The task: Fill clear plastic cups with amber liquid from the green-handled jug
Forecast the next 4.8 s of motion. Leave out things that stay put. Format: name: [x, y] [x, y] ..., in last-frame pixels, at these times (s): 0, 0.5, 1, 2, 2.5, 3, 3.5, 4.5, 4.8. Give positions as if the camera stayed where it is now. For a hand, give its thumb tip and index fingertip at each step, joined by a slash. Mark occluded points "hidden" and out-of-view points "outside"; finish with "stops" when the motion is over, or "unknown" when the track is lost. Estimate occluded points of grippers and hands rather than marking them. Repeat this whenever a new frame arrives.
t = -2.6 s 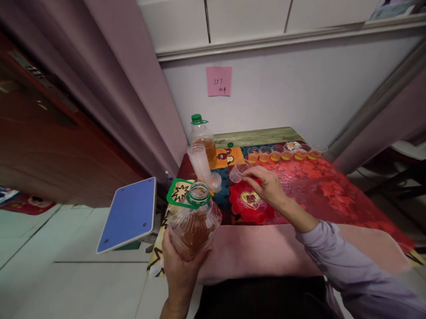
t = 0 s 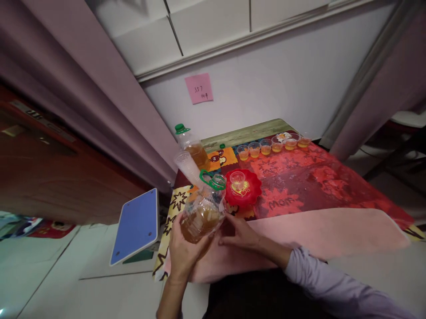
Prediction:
open clear jug with green handle: [202, 213] [209, 206] [212, 205] [213, 206] [214, 205] stops
left hand: [209, 230]/[184, 212] [212, 222]/[190, 204] [215, 217]/[192, 197] [213, 216]/[196, 196] [215, 214]/[198, 195] [215, 213]/[198, 194] [216, 212]/[199, 195] stops
right hand: [219, 243]/[217, 223] [214, 234]/[204, 208] unknown

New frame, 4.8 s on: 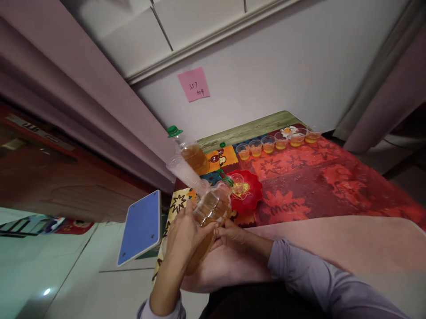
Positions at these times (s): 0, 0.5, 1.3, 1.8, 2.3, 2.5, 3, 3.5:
right hand: [212, 235]/[205, 223] [212, 235]/[204, 223] [211, 235]/[204, 225] [212, 235]/[205, 224] [211, 236]/[205, 223] [211, 236]/[204, 223] [211, 238]/[206, 223] [211, 237]/[205, 213]

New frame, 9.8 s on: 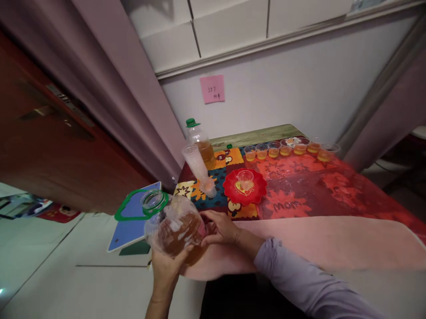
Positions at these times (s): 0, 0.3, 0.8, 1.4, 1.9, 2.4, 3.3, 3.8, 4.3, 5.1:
open clear jug with green handle: [175, 228] [190, 211] [206, 199] [211, 196] [214, 195] [214, 195] [216, 193] stops
left hand: [189, 240]/[164, 223] [201, 224]/[177, 209] [216, 209]/[193, 191] [216, 207]/[194, 183] [219, 203]/[202, 186] [218, 203]/[200, 182] [219, 202]/[203, 180] stops
right hand: [197, 250]/[195, 215] [197, 245]/[200, 212] [201, 227]/[200, 204] [203, 221]/[202, 204] [204, 217]/[201, 206] [204, 218]/[203, 207] [207, 215]/[203, 207] stops

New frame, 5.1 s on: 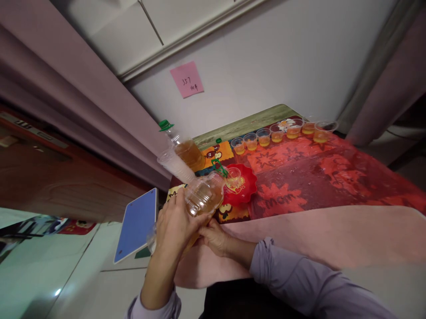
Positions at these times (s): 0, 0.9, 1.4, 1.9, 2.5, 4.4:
open clear jug with green handle: [200, 200] [201, 200] [201, 200] [201, 200] [201, 201] [186, 209]
left hand: [203, 212]/[187, 191] [203, 211]/[187, 191] [203, 212]/[186, 191] [204, 210]/[187, 190] [204, 211]/[186, 191] [194, 225]/[163, 208]
right hand: [188, 228]/[190, 215] [189, 228]/[190, 215] [189, 227]/[189, 216] [188, 228]/[190, 215] [188, 228]/[190, 216] [190, 239]/[196, 221]

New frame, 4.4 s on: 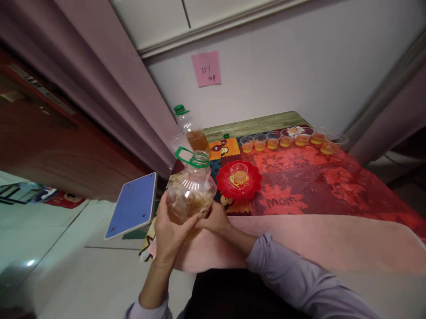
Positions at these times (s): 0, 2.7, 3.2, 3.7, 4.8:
open clear jug with green handle: [190, 195] hidden [163, 226] [162, 226] [164, 222]
small clear plastic cup: [239, 174] [307, 145] [308, 151] stops
small clear plastic cup: hidden [201, 180] [205, 180] hidden [238, 175]
right hand: [189, 224]/[197, 208] [301, 139]/[312, 131] [206, 184]/[203, 179] unknown

